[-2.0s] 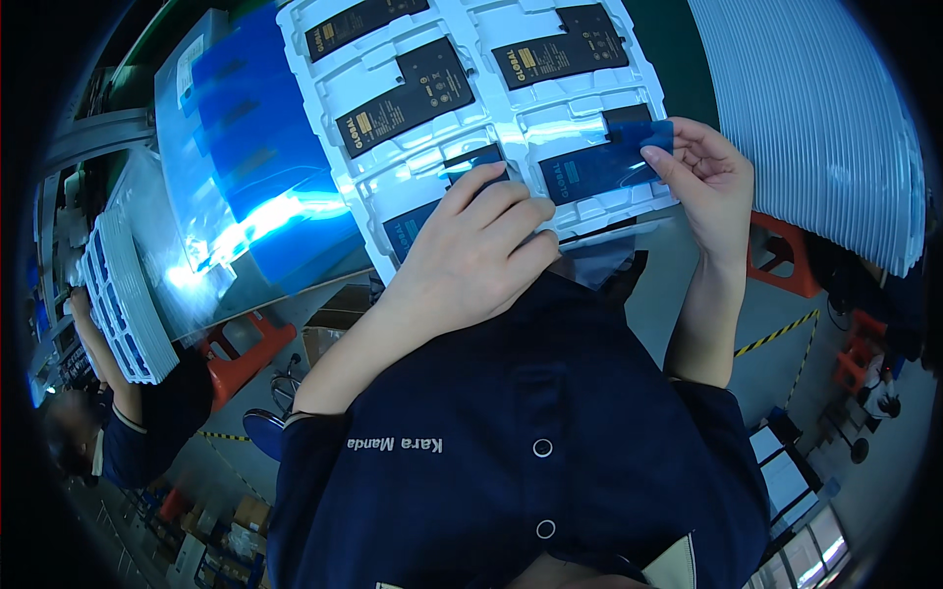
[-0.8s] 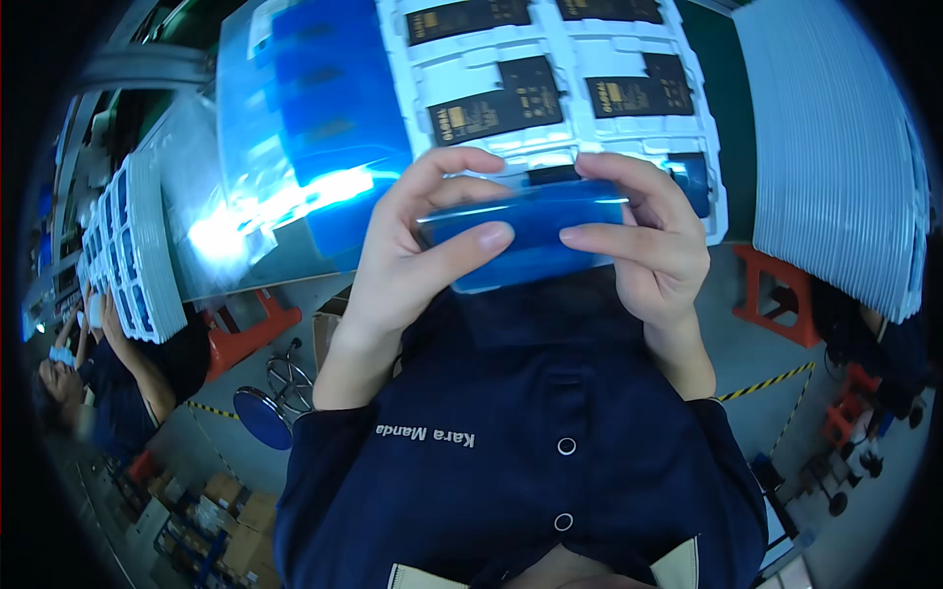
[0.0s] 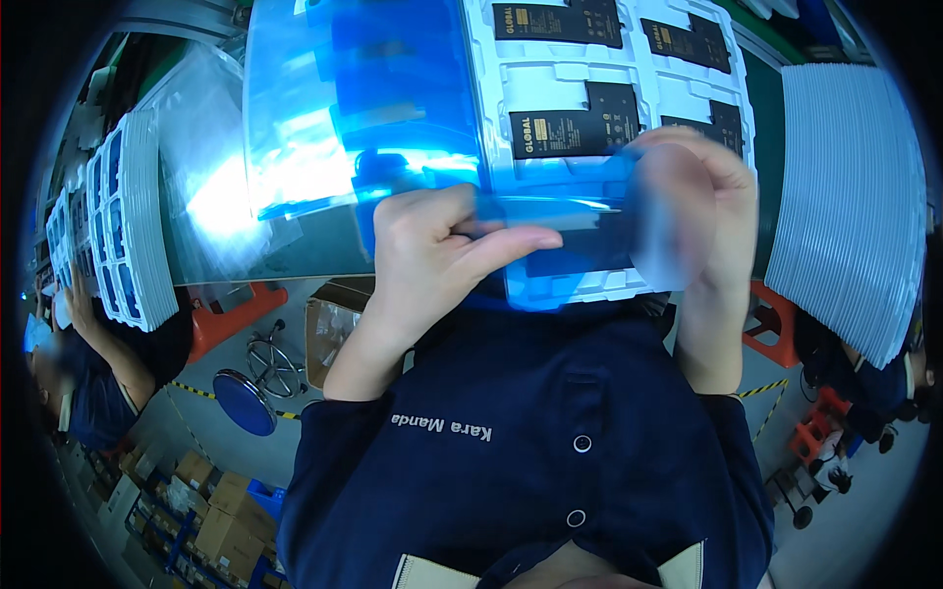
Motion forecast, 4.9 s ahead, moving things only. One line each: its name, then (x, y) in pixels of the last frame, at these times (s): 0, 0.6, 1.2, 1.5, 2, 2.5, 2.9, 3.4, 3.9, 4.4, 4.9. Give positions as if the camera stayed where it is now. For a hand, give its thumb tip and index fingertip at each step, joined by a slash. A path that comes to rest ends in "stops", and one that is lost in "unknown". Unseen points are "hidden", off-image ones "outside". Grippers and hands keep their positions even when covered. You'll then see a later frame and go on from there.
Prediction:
blue protective film piece: (567, 188) (584, 133) stops
blue protective film piece: hidden hidden hidden hidden hidden (668, 227) (722, 175) (699, 142) (706, 142) stops
clear plastic backing sheet: (530, 247) (533, 238) (543, 238) (569, 254) (616, 244) (642, 260) (648, 242) (656, 236) (659, 234) (684, 228) (615, 220)
left hand: (522, 231)/(494, 221) (532, 234)/(509, 192) (529, 223)/(508, 186) (524, 238)/(518, 209) (606, 228)/(603, 158) (654, 226)/(632, 217) (662, 230)/(629, 214) (653, 224)/(653, 179) (656, 229)/(651, 184) (661, 203)/(656, 184) (591, 211)/(578, 143)
right hand: (650, 166)/(647, 142) (630, 128)/(635, 103) (621, 131)/(629, 103) (648, 244)/(645, 186) (728, 232)/(728, 201) (705, 228)/(708, 203) (775, 165)/(774, 142) (731, 141)/(740, 115) (729, 139)/(737, 115) (730, 188)/(770, 125) (711, 204)/(682, 141)

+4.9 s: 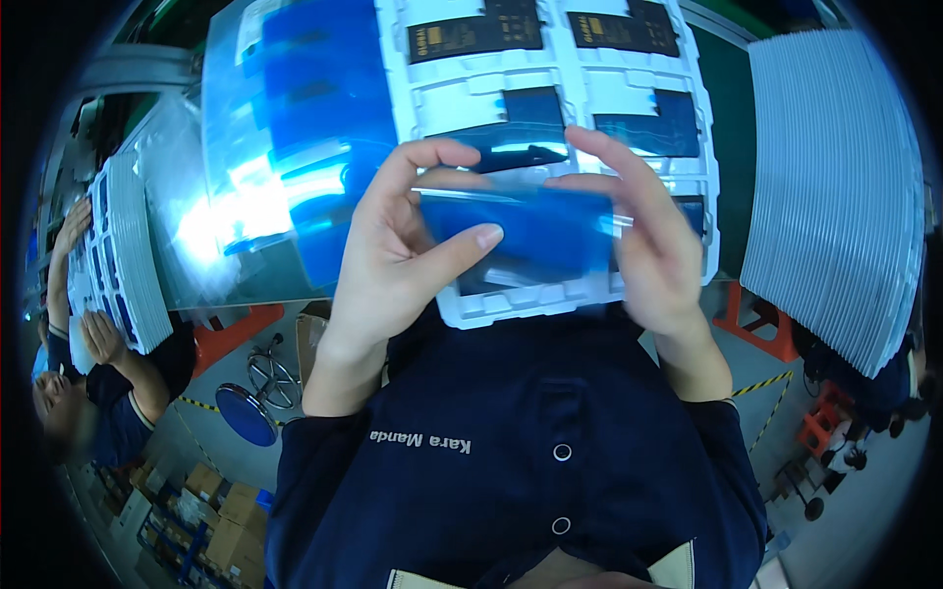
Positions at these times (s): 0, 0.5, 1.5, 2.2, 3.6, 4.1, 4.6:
blue protective film piece: hidden (446, 171) (479, 34) (462, 32) stops
blue protective film piece: hidden hidden (339, 189) (341, 155) outside (644, 12) (626, 27)
clear plastic backing sheet: (519, 236) (449, 221) (393, 176) (390, 144) (178, 176) hidden hidden
left hand: (491, 230)/(477, 160) (427, 181)/(407, 204) (392, 134)/(384, 100) (394, 104)/(387, 87) (158, 175)/(152, 183) (293, 77)/(246, 43) (596, 106)/(541, 13)
right hand: (633, 206)/(598, 139) (521, 156)/(511, 121) (516, 17)/outside (498, 22)/outside outside (692, 36)/(703, 14) (667, 30)/(672, 15)

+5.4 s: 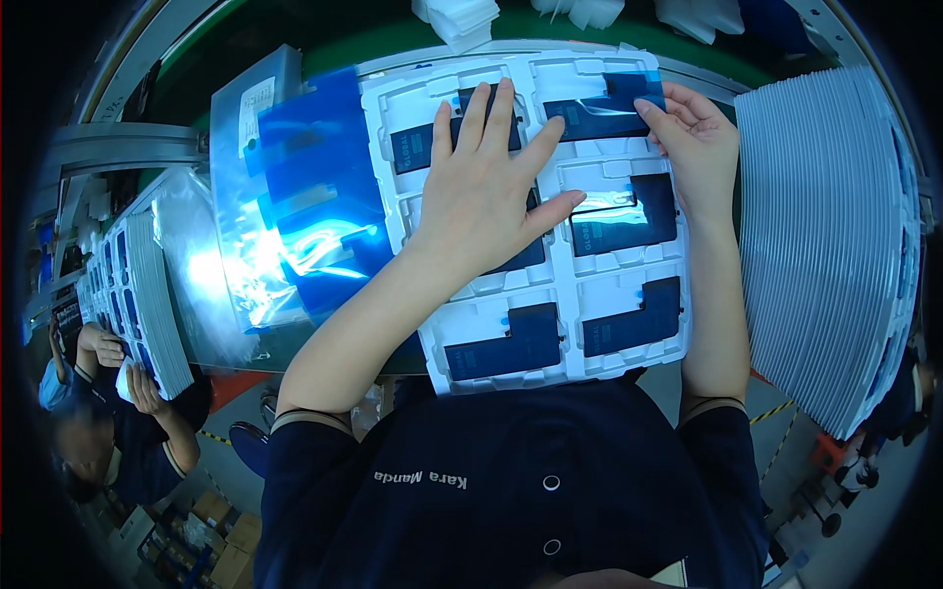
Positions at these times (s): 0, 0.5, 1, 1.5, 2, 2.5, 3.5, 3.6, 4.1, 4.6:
white plastic tray of six batteries: (558, 231) (558, 231) (554, 235) (549, 260) (767, 429) (886, 488) (920, 322) (919, 321) (916, 323) (914, 341)
blue protective film piece: (634, 328) (634, 328) (633, 318) (648, 346) (754, 501) (828, 467) (897, 331) (899, 332) (896, 326) (893, 307)
blue protective film piece: (523, 250) (523, 250) (484, 234) (476, 244) (570, 311) (878, 450) (918, 297) (918, 295) (913, 299) (914, 316)
blue protective film piece: (625, 225) (625, 225) (625, 216) (630, 242) (851, 453) (874, 482) hidden (928, 330) (926, 341) (922, 367)
blue protective film piece: (430, 144) (430, 144) (447, 156) (433, 174) (680, 35) hidden hidden hidden hidden hidden
blue protective film piece: (601, 113) (600, 118) (600, 130) (593, 185) hidden hidden hidden hidden hidden hidden
left hand: (575, 198)/(550, 118) (549, 232)/(525, 142) (464, 341)/(422, 277) (429, 337)/(421, 291) (444, 502)/(468, 475) (787, 491)/(841, 437) (841, 431)/(883, 346) (844, 426)/(886, 340) (841, 430)/(886, 350) (772, 417)/(833, 358)
right hand: (642, 107)/(648, 87) (676, 143)/(694, 120) (694, 303)/(701, 297) (720, 344)/(720, 297) (791, 500)/(835, 422) (826, 476)/(843, 439) (900, 345)/(905, 316) (900, 346)/(904, 317) (901, 344)/(906, 322) (900, 334)/(905, 310)

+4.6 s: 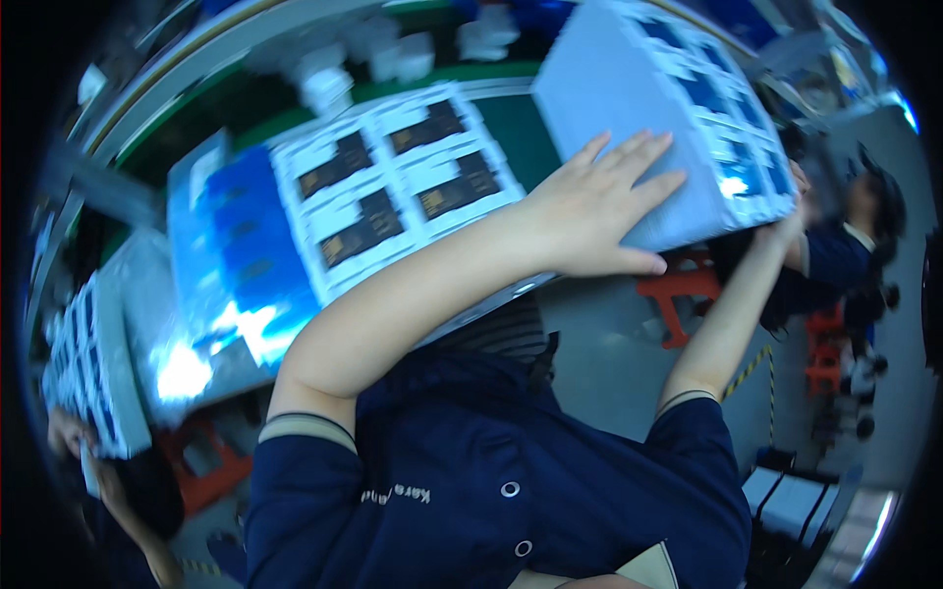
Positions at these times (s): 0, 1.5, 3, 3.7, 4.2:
clear plastic backing sheet: hidden (335, 413) (395, 375) (393, 379) (416, 321)
left hand: (655, 263)/(670, 181) (330, 416)/(321, 391) (381, 391)/(362, 383) (387, 401)/(367, 382) (415, 337)/(386, 287)
right hand: (796, 191)/(790, 170) (391, 394)/(377, 379) (427, 297)/(428, 277) (443, 382)/(411, 317) (479, 289)/(458, 275)

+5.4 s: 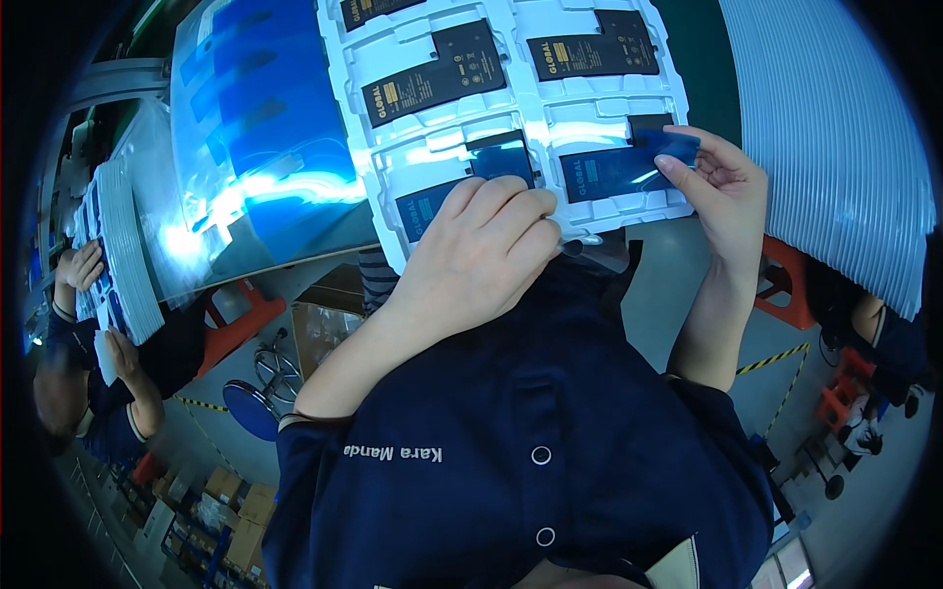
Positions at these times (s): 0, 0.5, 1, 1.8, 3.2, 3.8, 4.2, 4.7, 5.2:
clear plastic backing sheet: (582, 256) (588, 255) (552, 248) (397, 220) (414, 203) (405, 195) (447, 210) (496, 181) (543, 200)
blue protective film piece: hidden hidden hidden (414, 177) (443, 83) (420, 82) stops
blue protective film piece: hidden hidden hidden hidden hidden hidden hidden (528, 157) (645, 40)
left hand: (539, 249)/(544, 236) (541, 252)/(546, 240) (480, 234)/(490, 212) (372, 204)/(354, 199) (410, 200)/(372, 166) (375, 189)/(361, 167) (332, 177)/(420, 149) (488, 178)/(477, 150) (537, 171)/(500, 181)
right hand: (664, 162)/(666, 128) (659, 163)/(660, 134) (622, 236)/(620, 153) (450, 185)/(440, 160) (486, 64)/(489, 37) (477, 94)/(482, 12) (558, 159)/(497, 155) (574, 158)/(572, 124) (667, 37)/(667, 14)

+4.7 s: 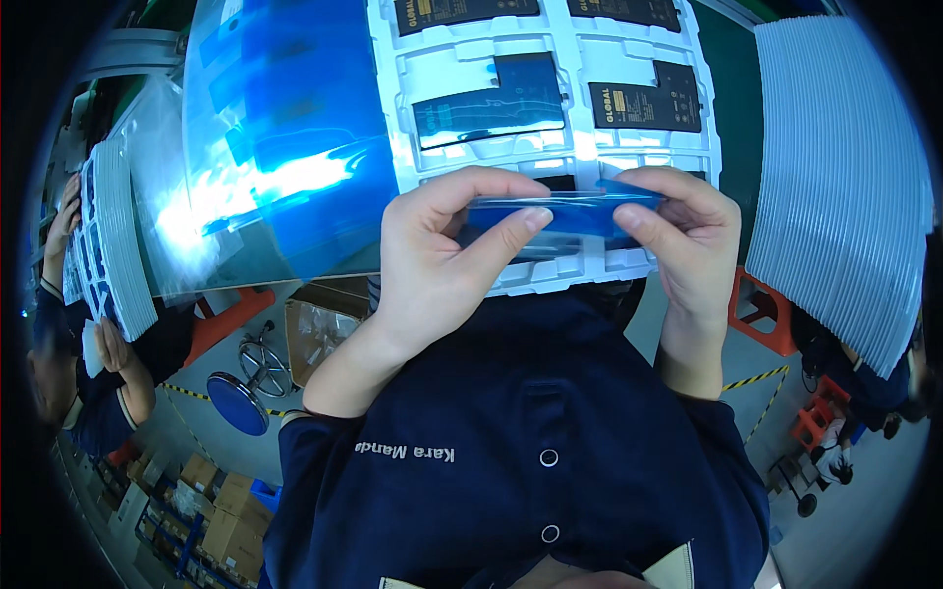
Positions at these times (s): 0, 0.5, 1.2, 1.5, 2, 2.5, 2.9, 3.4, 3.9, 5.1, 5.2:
clear plastic backing sheet: (548, 228) (585, 248) (608, 224) (613, 229) (609, 223) (515, 233) (433, 253) (144, 147) hidden hidden hidden
blue protective film piece: (575, 203) (691, 95) (647, 106) (645, 107) (631, 110) stops
blue protective film piece: hidden (544, 286) (567, 245) (568, 247) (559, 214) (512, 191) (417, 154) outside outside (463, 5) (459, 6)
left hand: (543, 226)/(534, 195) (582, 218)/(547, 224) (603, 203)/(573, 157) (607, 198)/(577, 152) (574, 177)/(566, 154) (487, 182)/(466, 167) (386, 238)/(347, 156) (139, 161)/(123, 165) (341, 90)/(284, 25) (413, 97)/(412, 32) (410, 98)/(411, 32)
right hand: (621, 214)/(624, 180) (718, 104)/(719, 78) (675, 100)/(678, 73) (675, 99)/(677, 75) (676, 126)/(689, 81) (582, 197)/(564, 155) (508, 110)/(479, 93) outside outside outside (519, 4)/outside

